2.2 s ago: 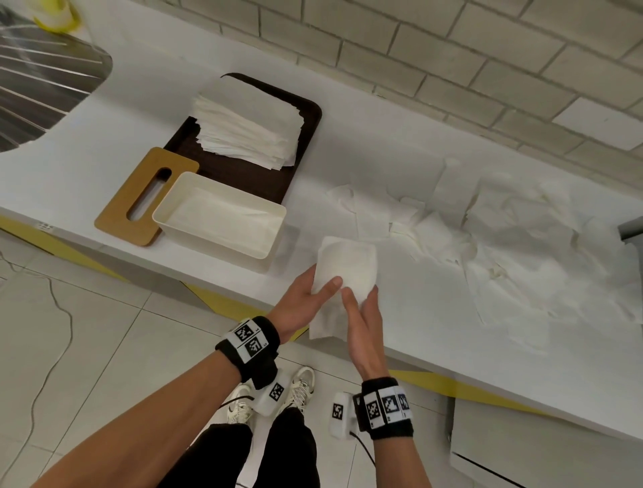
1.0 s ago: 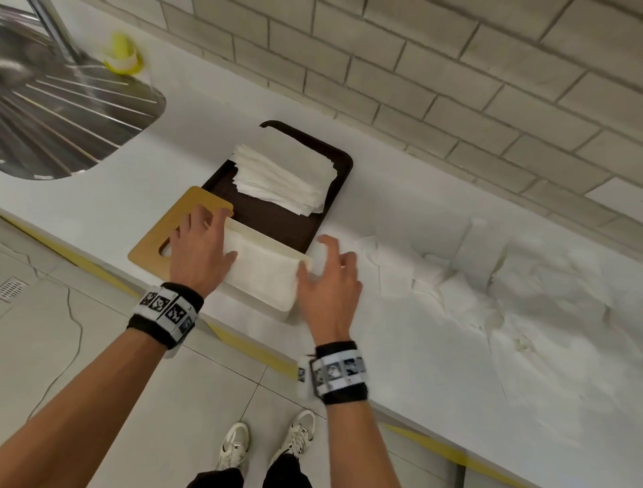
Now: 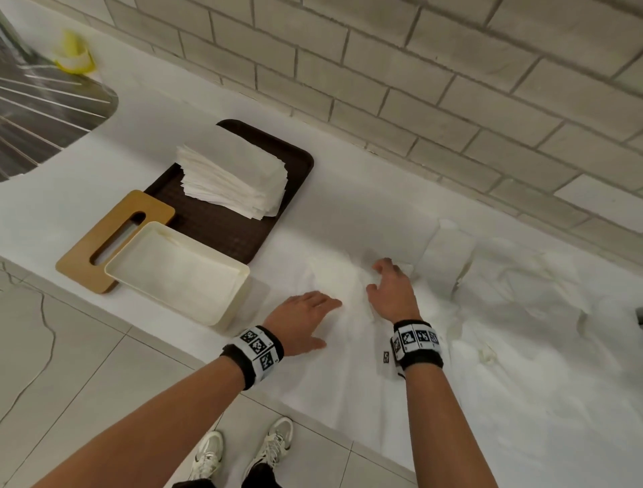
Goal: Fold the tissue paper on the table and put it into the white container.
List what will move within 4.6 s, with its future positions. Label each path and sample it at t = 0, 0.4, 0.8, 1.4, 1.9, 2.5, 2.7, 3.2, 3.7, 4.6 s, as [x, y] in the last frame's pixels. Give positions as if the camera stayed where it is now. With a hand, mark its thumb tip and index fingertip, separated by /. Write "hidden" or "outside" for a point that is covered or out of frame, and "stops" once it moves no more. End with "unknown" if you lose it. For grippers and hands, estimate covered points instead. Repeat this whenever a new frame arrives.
folded white tissue: [337, 284] [337, 287] [293, 272] [180, 283] outside outside outside outside outside hidden
white tissue sheet: hidden hidden [363, 293] [251, 298] [221, 322] [146, 367] [157, 335] [194, 329] [186, 338] [182, 284]
left hand: [328, 338]/[340, 299] [338, 322]/[334, 320] [293, 269]/[265, 227] [154, 269]/[129, 235] [188, 303]/[197, 288] [124, 275]/[137, 284] [95, 251]/[118, 243] [128, 321]/[134, 279] [103, 303]/[113, 322] [164, 280]/[176, 270]
right hand: [373, 286]/[374, 270] [369, 283]/[374, 288] [361, 287]/[366, 266] [282, 291]/[277, 281] [254, 294]/[258, 297] [153, 376]/[238, 284] [190, 347]/[240, 296] [256, 324]/[257, 312] [276, 329]/[260, 331] [195, 288]/[188, 277]

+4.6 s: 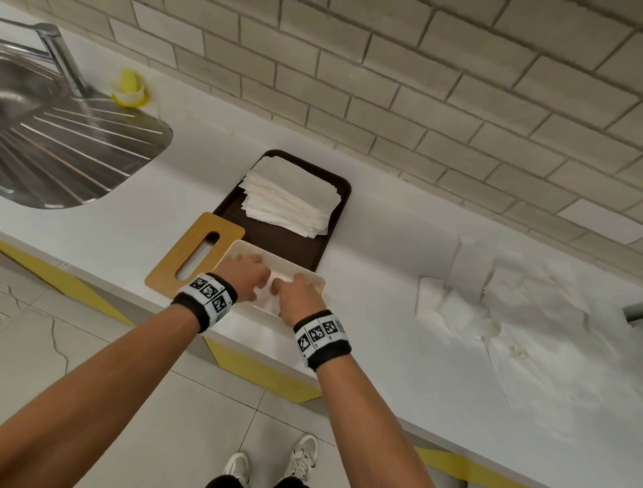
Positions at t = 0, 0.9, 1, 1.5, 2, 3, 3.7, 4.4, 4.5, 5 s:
folded white tissue: [432, 299] [432, 299] [432, 299] [439, 312] [436, 321] [392, 325] [390, 333] stops
folded white tissue: hidden hidden [462, 310] [490, 318] [485, 329] [475, 279] hidden hidden hidden hidden
folded white tissue: hidden hidden hidden hidden hidden hidden [457, 313] [461, 311] [471, 305] [412, 320]
left hand: [251, 291]/[260, 282] [406, 320]/[405, 311] [425, 319]/[422, 303] [426, 308]/[425, 301] [440, 306]/[430, 302] [394, 309]/[393, 308] [394, 313]/[390, 307] [396, 308]/[379, 295] [394, 314]/[378, 286] [396, 289]/[392, 297]
right hand: [286, 297]/[275, 287] [453, 307]/[467, 297] [448, 314]/[464, 301] [497, 314]/[502, 310] [510, 339]/[512, 343] [483, 300]/[490, 290] [449, 318]/[454, 299] [465, 300]/[465, 301] [480, 290]/[476, 289] [418, 316]/[420, 303]

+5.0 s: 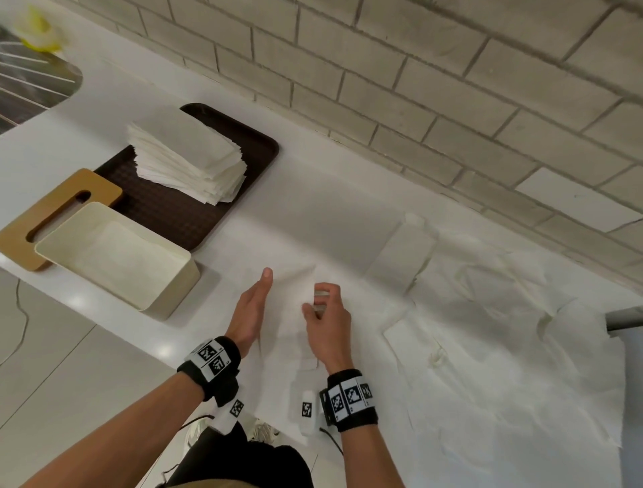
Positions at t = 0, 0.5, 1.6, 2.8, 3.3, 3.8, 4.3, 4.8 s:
folded white tissue: [286, 317] [285, 318] [273, 299] [140, 260] [115, 260] stops
folded white tissue: [404, 256] [404, 256] [404, 256] [404, 256] [404, 256] [332, 263] [352, 276] [325, 304]
white tissue sheet: hidden hidden hidden hidden hidden hidden [430, 304] [351, 275]
left hand: [268, 268]/[285, 278] [282, 285]/[269, 291] [274, 278]/[245, 253] [90, 239]/[91, 221] [153, 240]/[151, 245] [332, 282]/[315, 276] [357, 286]/[348, 248] [312, 295]/[324, 292]
right hand: [307, 303]/[314, 288] [345, 347]/[357, 340] [271, 297]/[287, 263] [124, 262]/[126, 254] [317, 252]/[324, 243] [384, 293]/[382, 283] [440, 295]/[444, 285] [363, 252]/[363, 254]

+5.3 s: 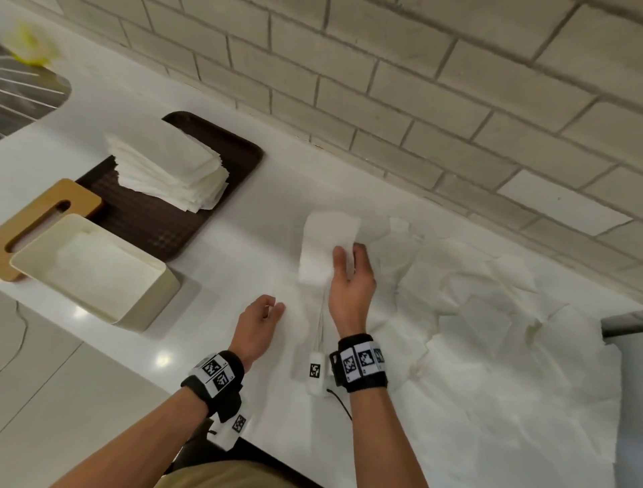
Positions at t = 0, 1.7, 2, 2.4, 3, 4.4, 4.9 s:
white tissue sheet: [325, 257] [296, 338] [304, 316] [297, 323] [300, 321] [50, 248] [72, 270]
left hand: [281, 303]/[276, 313] [283, 293]/[303, 321] [288, 310]/[270, 333] [277, 305]/[282, 331] [297, 312]/[285, 336] [44, 220]/[29, 176] [67, 255]/[70, 232]
right hand: [342, 250]/[340, 250] [297, 298]/[309, 299] [319, 271]/[334, 280] [331, 299]/[329, 304] [323, 300]/[324, 303] [118, 275]/[105, 247] [123, 278]/[126, 254]

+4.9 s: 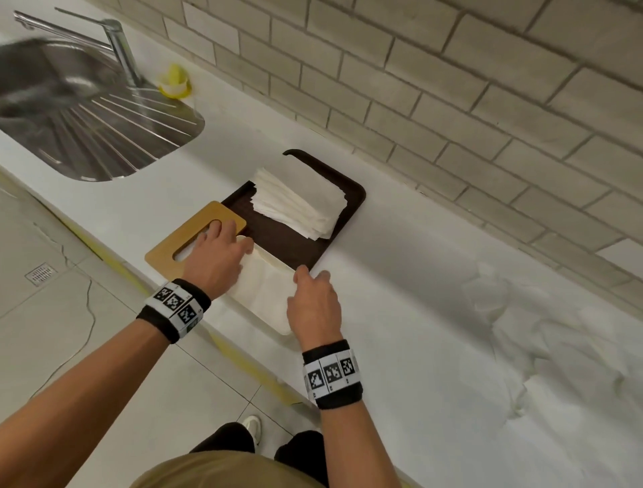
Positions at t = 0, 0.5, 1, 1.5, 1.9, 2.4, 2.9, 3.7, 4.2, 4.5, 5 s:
folded white tissue: hidden hidden hidden [556, 393] [535, 382] [546, 391] [584, 383] [642, 391] [527, 379] [476, 402] [507, 387]
folded white tissue: hidden hidden hidden hidden hidden hidden hidden hidden hidden [519, 415] [586, 431]
left hand: [240, 271]/[245, 251] [325, 287]/[328, 288] [517, 410]/[505, 401] [531, 423]/[520, 412] [509, 409]/[503, 399] [522, 394]/[552, 362] [598, 361]/[569, 337] [627, 333]/[633, 362] [527, 337]/[529, 346] [488, 368]/[479, 370] [507, 365]/[520, 370]
right hand: [297, 297]/[298, 276] [385, 324]/[377, 323] [572, 454]/[595, 479] [557, 435]/[566, 447] [555, 402]/[558, 367] [546, 420]/[563, 370] [616, 374]/[598, 373] outside [552, 399]/[547, 394] [519, 417]/[542, 396] [589, 433]/[588, 421]

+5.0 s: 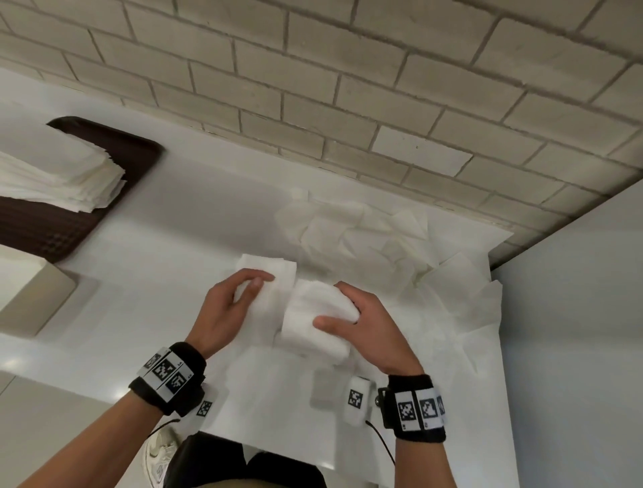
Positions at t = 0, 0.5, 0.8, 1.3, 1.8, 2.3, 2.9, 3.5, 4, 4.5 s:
folded white tissue: [261, 302] [288, 298] [270, 296] [282, 301] [268, 290] [200, 251] outside outside outside outside
white tissue sheet: hidden hidden [375, 295] [345, 270] [305, 320] [238, 328] outside outside outside hidden
left hand: [257, 279]/[272, 280] [272, 274]/[279, 286] [248, 271]/[264, 271] [268, 285]/[292, 293] [285, 284]/[291, 280] [215, 256]/[203, 257] outside outside outside outside
right hand: [315, 319]/[322, 308] [329, 272]/[349, 260] [373, 275]/[385, 278] [362, 275]/[381, 280] [325, 324]/[334, 323] [248, 328]/[259, 323] [35, 219]/[57, 230] outside outside outside

